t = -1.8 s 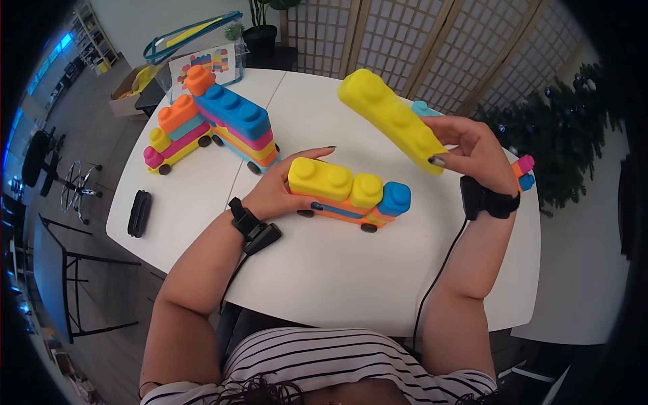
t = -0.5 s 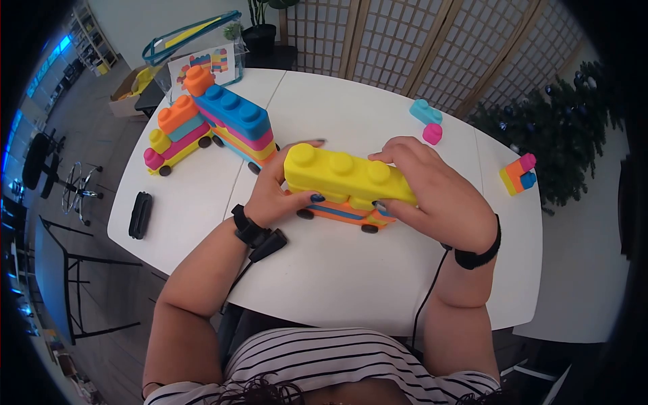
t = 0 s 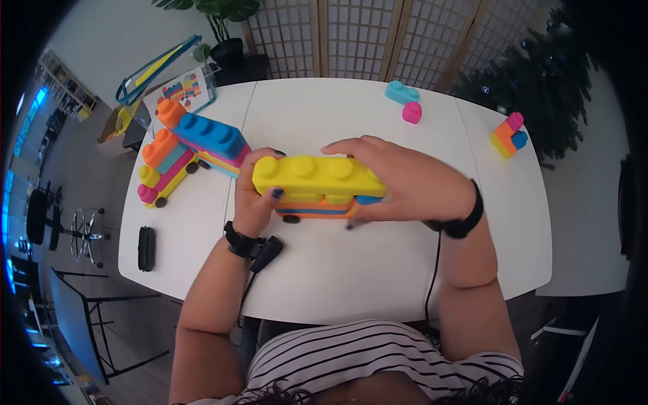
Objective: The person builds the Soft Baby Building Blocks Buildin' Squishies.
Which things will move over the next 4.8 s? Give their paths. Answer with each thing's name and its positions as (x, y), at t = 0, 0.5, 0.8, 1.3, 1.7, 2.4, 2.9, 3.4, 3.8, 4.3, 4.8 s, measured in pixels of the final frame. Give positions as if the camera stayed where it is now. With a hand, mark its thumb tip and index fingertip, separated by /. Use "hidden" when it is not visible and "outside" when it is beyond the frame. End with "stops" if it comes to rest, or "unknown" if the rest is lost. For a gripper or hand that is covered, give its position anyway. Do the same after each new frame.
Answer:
long yellow four-stud block: (322, 176) (329, 177) (330, 175) (324, 180) (322, 184) (326, 187) (345, 167) (401, 130) (374, 116) (352, 115) (359, 115)
light blue two-stud block: (402, 93) (391, 93) (373, 117) (336, 162) (331, 168) (333, 166) (371, 144) (421, 108) (388, 97) (361, 93) (368, 95)
pink single-stud block: (412, 112) (402, 134) (398, 144) (393, 166) (379, 175) (387, 166) (410, 156) (455, 117) (431, 108) (405, 100) (412, 103)
block wagon with orange wheeled base: (319, 206) (324, 206) (325, 208) (325, 209) (323, 209) (320, 210) (343, 187) (393, 153) (369, 144) (348, 143) (354, 145)
block wagon with teal base and blue top: (211, 144) (211, 144) (211, 144) (211, 144) (211, 144) (211, 144) (211, 144) (211, 144) (219, 145) (239, 129) (235, 132)
left hand: (284, 187)/(275, 152) (295, 192)/(284, 154) (294, 190)/(285, 152) (295, 190)/(285, 152) (297, 193)/(287, 153) (297, 194)/(288, 153) (234, 167)/(247, 146) (185, 155)/(170, 148) (221, 159)/(212, 160) (228, 158)/(229, 154) (203, 142)/(166, 130)
right hand: (367, 201)/(336, 144) (395, 106)/(401, 88) (385, 123)/(380, 102) (361, 181)/(345, 139) (358, 184)/(345, 154) (373, 196)/(334, 101) (390, 179)/(373, 127) (438, 137)/(437, 88) (421, 128)/(434, 69) (396, 130)/(405, 93) (397, 129)/(402, 92)

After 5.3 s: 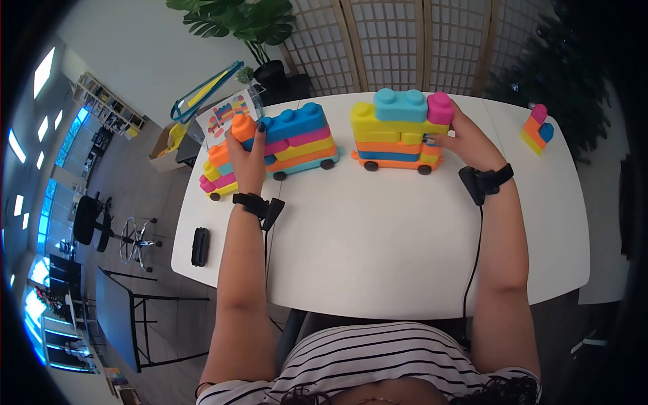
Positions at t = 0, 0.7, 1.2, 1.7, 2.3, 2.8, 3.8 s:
long yellow four-stud block: (398, 123) (408, 125) (409, 125) (413, 124) (409, 124) (406, 124) (444, 115)
light blue two-stud block: (400, 105) (412, 106) (413, 106) (418, 104) (413, 103) (410, 104) (451, 96)
pink single-stud block: (439, 108) (451, 107) (451, 107) (455, 106) (451, 105) (448, 106) (484, 103)
block wagon with orange wheeled base: (397, 150) (407, 151) (407, 152) (412, 150) (409, 151) (405, 151) (439, 138)
block wagon with teal base and blue top: (296, 140) (311, 145) (311, 145) (307, 145) (308, 147) (306, 147) (384, 110)
block train engine with yellow base: (219, 172) (233, 173) (233, 172) (234, 172) (234, 172) (233, 172) (279, 170)
left hand: (263, 128)/(242, 119) (264, 138)/(252, 132) (282, 138)/(256, 130) (281, 143)/(259, 138) (276, 144)/(259, 138) (276, 144)/(255, 137) (269, 171)/(259, 141)
right hand: (432, 136)/(430, 98) (441, 136)/(438, 99) (441, 135)/(439, 100) (444, 133)/(444, 100) (440, 132)/(440, 100) (436, 132)/(438, 101) (470, 121)/(476, 97)

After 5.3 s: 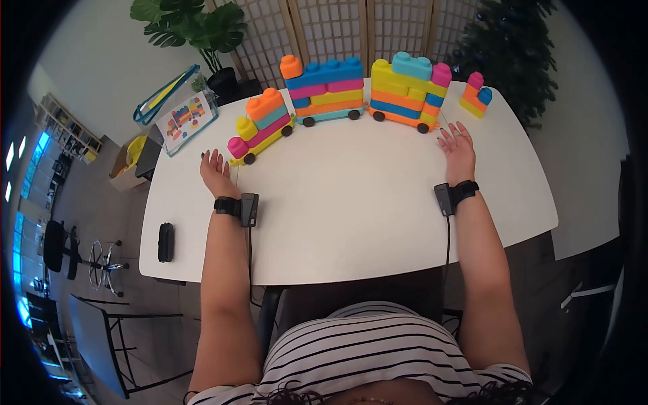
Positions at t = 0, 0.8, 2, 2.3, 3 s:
right hand: (457, 131)/(457, 120) (455, 135)/(451, 121) (446, 137)/(439, 125) (445, 137)/(438, 127) (439, 137)/(433, 129)

